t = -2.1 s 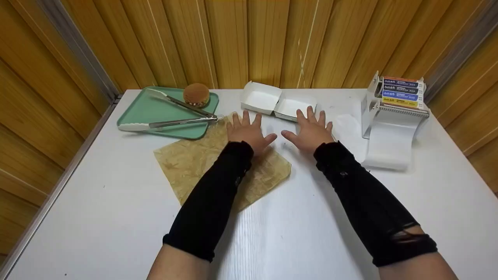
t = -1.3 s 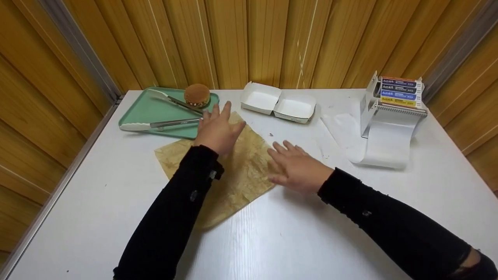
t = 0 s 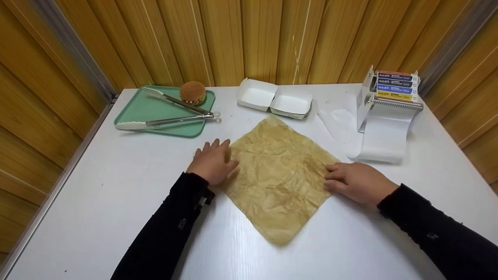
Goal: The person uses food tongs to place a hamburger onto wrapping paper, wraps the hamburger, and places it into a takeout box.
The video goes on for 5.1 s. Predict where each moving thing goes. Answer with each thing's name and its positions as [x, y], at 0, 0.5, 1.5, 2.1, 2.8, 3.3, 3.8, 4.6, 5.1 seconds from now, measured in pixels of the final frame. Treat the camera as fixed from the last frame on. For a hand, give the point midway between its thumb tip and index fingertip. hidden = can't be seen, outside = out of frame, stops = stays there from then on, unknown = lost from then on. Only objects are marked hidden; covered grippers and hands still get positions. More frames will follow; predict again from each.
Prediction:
brown wrapping paper: [275, 176] [289, 178] stops
green tray: [166, 110] [166, 110] [179, 117] [191, 119] [196, 119] stops
metal tongs with white tips: [175, 120] [175, 120] [183, 132] [191, 137] [193, 137] [191, 140] [210, 123] [251, 134] [253, 131]
hamburger: [192, 93] [192, 93] [207, 105] [224, 112] stops
left hand: [235, 151] [211, 137] [208, 156] [211, 165] [215, 165] [214, 166] [214, 165] [214, 165] [210, 163]
right hand: [327, 186] [342, 182] [302, 164] [234, 140] [220, 153] [217, 147] [240, 123] [273, 141] [277, 137]

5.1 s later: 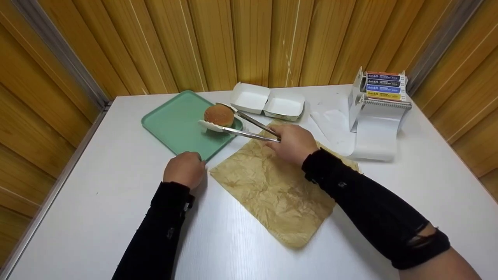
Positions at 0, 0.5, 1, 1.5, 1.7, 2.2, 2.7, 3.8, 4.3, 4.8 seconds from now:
green tray: [191, 124] [191, 125] [191, 124] [192, 125] [190, 125] [181, 127] stops
metal tongs with white tips: [247, 135] [295, 142] [333, 173] [327, 173] [325, 165] [265, 145] [226, 136] [193, 136] stops
hamburger: [219, 117] [256, 123] [293, 155] [289, 158] stops
left hand: [206, 167] [198, 170] [195, 169] [196, 166] [193, 168] [171, 174] [241, 144] [172, 138] [175, 145] [169, 147]
right hand: [271, 140] [326, 147] [369, 176] [364, 175] [357, 168] [303, 153] [260, 152] [327, 167] [323, 177] [323, 179]

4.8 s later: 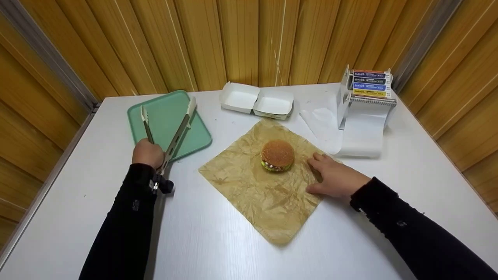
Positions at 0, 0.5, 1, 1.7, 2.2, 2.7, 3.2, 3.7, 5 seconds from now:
left hand: [158, 147] [157, 149] [179, 131] [256, 167] [258, 178] [259, 181] [258, 182] [258, 180] [255, 178]

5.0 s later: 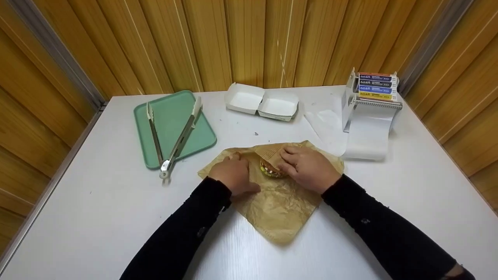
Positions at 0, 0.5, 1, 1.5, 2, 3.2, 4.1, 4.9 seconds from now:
brown wrapping paper: [272, 185] [276, 189] [274, 172] [269, 170] [268, 157] [268, 154] [265, 155] [258, 158]
hamburger: [272, 167] [272, 167] [279, 154] [274, 155] hidden hidden hidden hidden
left hand: [258, 179] [282, 172] [278, 166] [274, 162] [265, 151] [266, 138] [267, 138] [225, 154]
right hand: [283, 161] [284, 161] [288, 210] [280, 187] [285, 159] [280, 139] [267, 152] [271, 161]

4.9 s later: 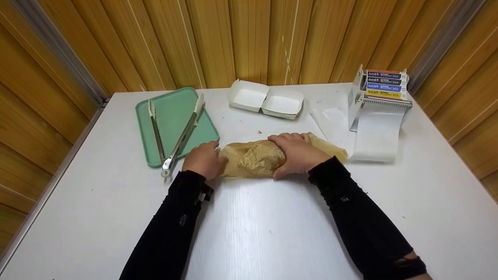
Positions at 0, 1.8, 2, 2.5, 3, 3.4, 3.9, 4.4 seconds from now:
brown wrapping paper: [261, 157] [259, 157] [260, 158] [270, 153] [279, 150] [280, 155] [281, 155] [281, 159]
left hand: [227, 152] [247, 150] [255, 144] [268, 143] [274, 149] [278, 151] [279, 153] [280, 155]
right hand: [274, 160] [270, 158] [270, 158] [270, 160] [271, 163] [273, 155] [280, 152] [288, 159]

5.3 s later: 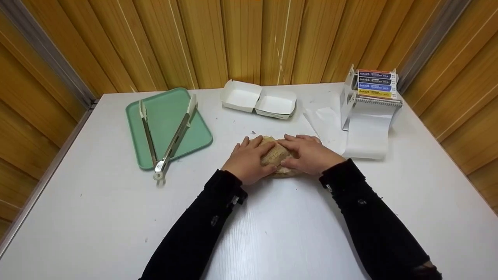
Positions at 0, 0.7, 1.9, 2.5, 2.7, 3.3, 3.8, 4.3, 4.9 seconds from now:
brown wrapping paper: [276, 157] [283, 157] [281, 155] [269, 151] [267, 148] [262, 154] [262, 155] [263, 159] [260, 161]
left hand: [279, 157] [277, 157] [276, 156] [276, 155] [275, 154] [268, 143] [263, 145] [262, 153] [259, 151]
right hand: [284, 155] [305, 142] unknown

